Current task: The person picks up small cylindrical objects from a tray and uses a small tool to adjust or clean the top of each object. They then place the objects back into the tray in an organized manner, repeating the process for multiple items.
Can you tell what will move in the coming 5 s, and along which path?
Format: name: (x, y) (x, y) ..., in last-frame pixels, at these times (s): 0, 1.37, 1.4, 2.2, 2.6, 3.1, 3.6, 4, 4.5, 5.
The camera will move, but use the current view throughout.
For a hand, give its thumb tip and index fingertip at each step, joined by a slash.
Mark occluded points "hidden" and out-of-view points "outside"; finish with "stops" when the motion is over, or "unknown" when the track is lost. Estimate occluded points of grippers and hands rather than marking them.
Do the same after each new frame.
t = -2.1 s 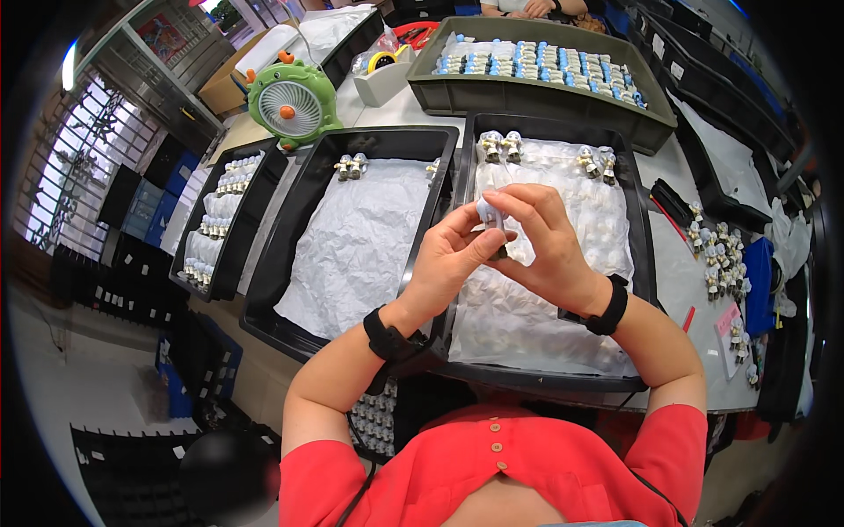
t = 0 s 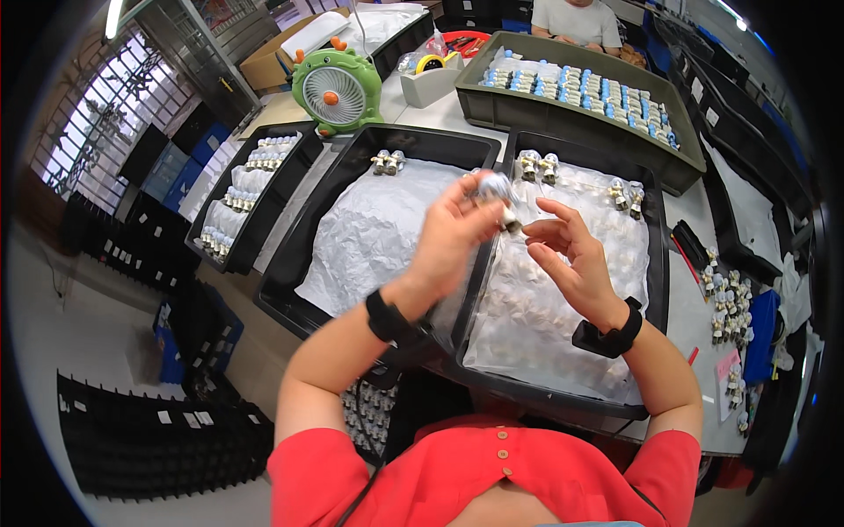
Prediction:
small white figurine with blue-grey head: (498, 200) (459, 178) stops
small white figurine with blue-grey head: (549, 167) (549, 167) (552, 164) (567, 179) (621, 153) (549, 195) (517, 221) (523, 224) (527, 222) (536, 216)
left hand: (497, 203)/(490, 175) (471, 160)/(468, 147) (478, 159)/(477, 146) (526, 207)/(509, 163) (537, 242)/(529, 201) (524, 234)/(502, 175) (525, 239)/(516, 188) (529, 244)/(520, 189) (523, 241)/(517, 186) (517, 230)/(511, 184)
right hand: (533, 249)/(540, 204) (553, 184)/(564, 166) (555, 184)/(564, 169) (541, 199)/(540, 182) (578, 132)/(562, 134) (546, 218)/(539, 204) (530, 256)/(527, 229) (523, 258)/(525, 233) (523, 257)/(527, 222) (530, 253)/(539, 217)

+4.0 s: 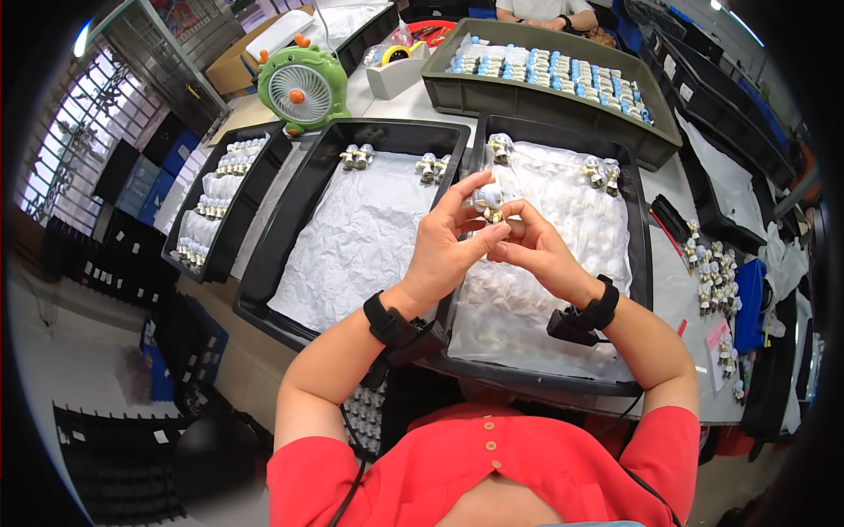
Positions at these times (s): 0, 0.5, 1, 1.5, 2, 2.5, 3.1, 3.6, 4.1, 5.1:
small white figurine with blue-grey head: (492, 207) (493, 206) (501, 200) (495, 208) (491, 206) (487, 205) (498, 194) (458, 174) (406, 161) (410, 156)
left hand: (502, 229)/(489, 173) (496, 225)/(486, 171) (488, 215)/(480, 170) (491, 218)/(488, 173) (480, 208)/(485, 178) (481, 206)/(477, 181) (498, 223)/(484, 180) (456, 179)/(450, 157) (396, 161)/(397, 150) (445, 183)/(450, 165)
right hand: (498, 243)/(497, 217) (498, 241)/(498, 206) (504, 238)/(510, 200) (510, 243)/(501, 219) (506, 241)/(511, 193) (500, 247)/(513, 195) (510, 229)/(511, 186) (502, 243)/(505, 193) (508, 235)/(504, 202) (511, 161)/(520, 166)

